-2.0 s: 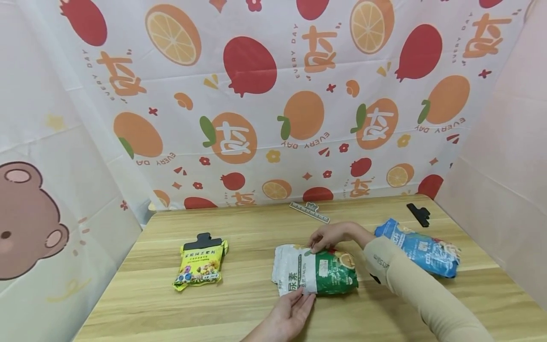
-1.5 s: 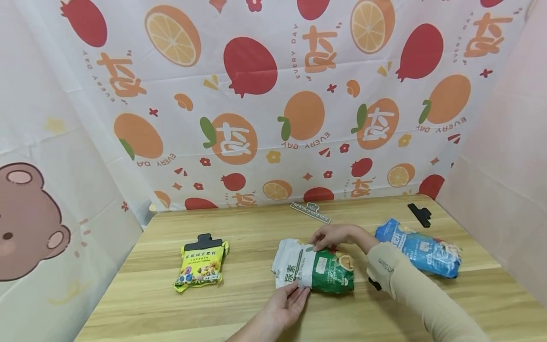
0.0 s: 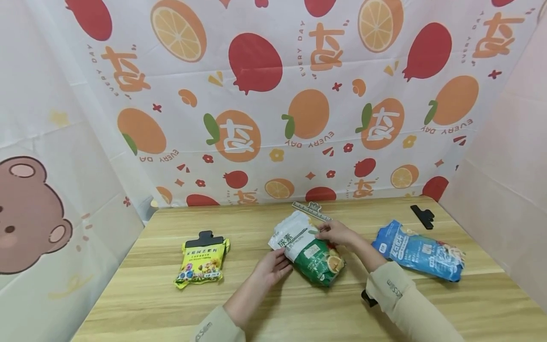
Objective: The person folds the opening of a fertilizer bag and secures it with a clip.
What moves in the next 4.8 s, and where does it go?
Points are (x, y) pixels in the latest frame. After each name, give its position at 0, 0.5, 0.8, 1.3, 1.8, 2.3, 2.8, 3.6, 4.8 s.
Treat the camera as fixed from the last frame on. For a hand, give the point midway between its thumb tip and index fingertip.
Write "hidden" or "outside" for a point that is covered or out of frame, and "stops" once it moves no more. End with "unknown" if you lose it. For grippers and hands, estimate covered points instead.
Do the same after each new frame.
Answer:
green and white fertilizer bag: (308, 250) (307, 246) (304, 243) (301, 239) (303, 240) (304, 240) (302, 235) (299, 233) (296, 230)
left hand: (270, 250) (271, 240) (269, 236) (263, 229) (265, 226) (265, 226) (262, 222) stops

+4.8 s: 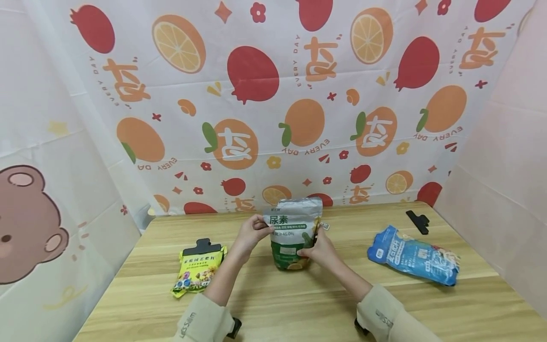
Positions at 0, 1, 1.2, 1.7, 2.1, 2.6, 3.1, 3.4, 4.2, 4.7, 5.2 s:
right hand: (291, 238) (298, 223) (298, 222) (296, 221) (295, 220) (296, 220) (295, 220) (296, 221) (300, 222) (298, 227) (298, 227)

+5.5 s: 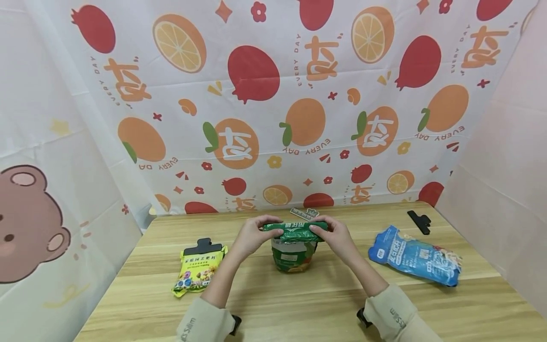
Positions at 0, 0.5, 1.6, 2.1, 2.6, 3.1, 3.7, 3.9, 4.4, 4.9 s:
left hand: (267, 227) (269, 228) (261, 227) (268, 228) (278, 228) (278, 230) (274, 229) (266, 230) (262, 230) (256, 230)
right hand: (296, 224) (294, 225) (303, 225) (290, 226) (283, 228) (281, 229) (290, 228) (298, 228) (301, 228) (308, 213)

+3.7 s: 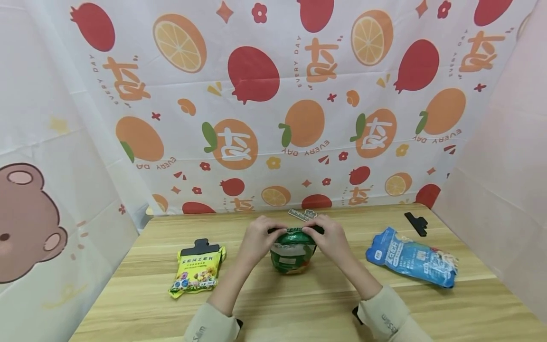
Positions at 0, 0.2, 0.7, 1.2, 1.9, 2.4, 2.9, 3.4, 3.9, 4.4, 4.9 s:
piano-pattern bag clip: (304, 215) (304, 215) (304, 215) (304, 215) (304, 215) (308, 219) (320, 229) (319, 226) (317, 227) (314, 216) (303, 200)
left hand: (273, 231) (265, 231) (261, 231) (254, 231) stops
right hand: (289, 229) (297, 229) (300, 229) (307, 214) (304, 218) (312, 229) (322, 237) (311, 228) (304, 225) (300, 212) (295, 197)

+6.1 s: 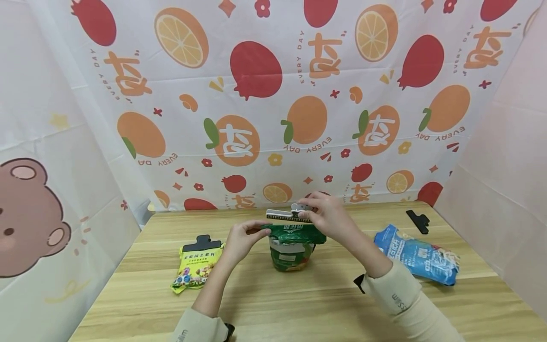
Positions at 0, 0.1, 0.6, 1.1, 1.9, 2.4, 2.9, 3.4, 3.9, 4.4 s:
piano-pattern bag clip: (291, 215) (291, 215) (289, 221) (287, 227) (287, 227) (288, 227) (293, 225) stops
left hand: (255, 228) (256, 228) (255, 228) (254, 230) (255, 229) (255, 230) (254, 229) (257, 231) (258, 233) (265, 243)
right hand: (284, 210) (284, 209) (281, 212) (276, 219) (276, 221) (276, 221) (293, 211) (299, 226) (299, 228) (297, 234)

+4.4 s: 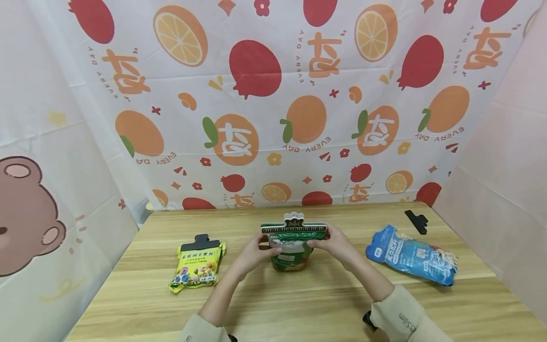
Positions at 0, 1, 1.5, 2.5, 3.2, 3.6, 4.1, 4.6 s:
green and white fertilizer bag: (291, 249) (290, 240) (289, 236) (268, 258) (255, 262) (251, 260) stops
piano-pattern bag clip: (293, 226) (290, 209) (289, 204) (267, 225) (257, 233) (254, 231) stops
left hand: (264, 243) (262, 237) (263, 236) (242, 251) (228, 259) (223, 255) (221, 250) (219, 247)
right hand: (295, 234) (288, 235) (286, 236) (265, 255) (252, 257) (247, 255) stops

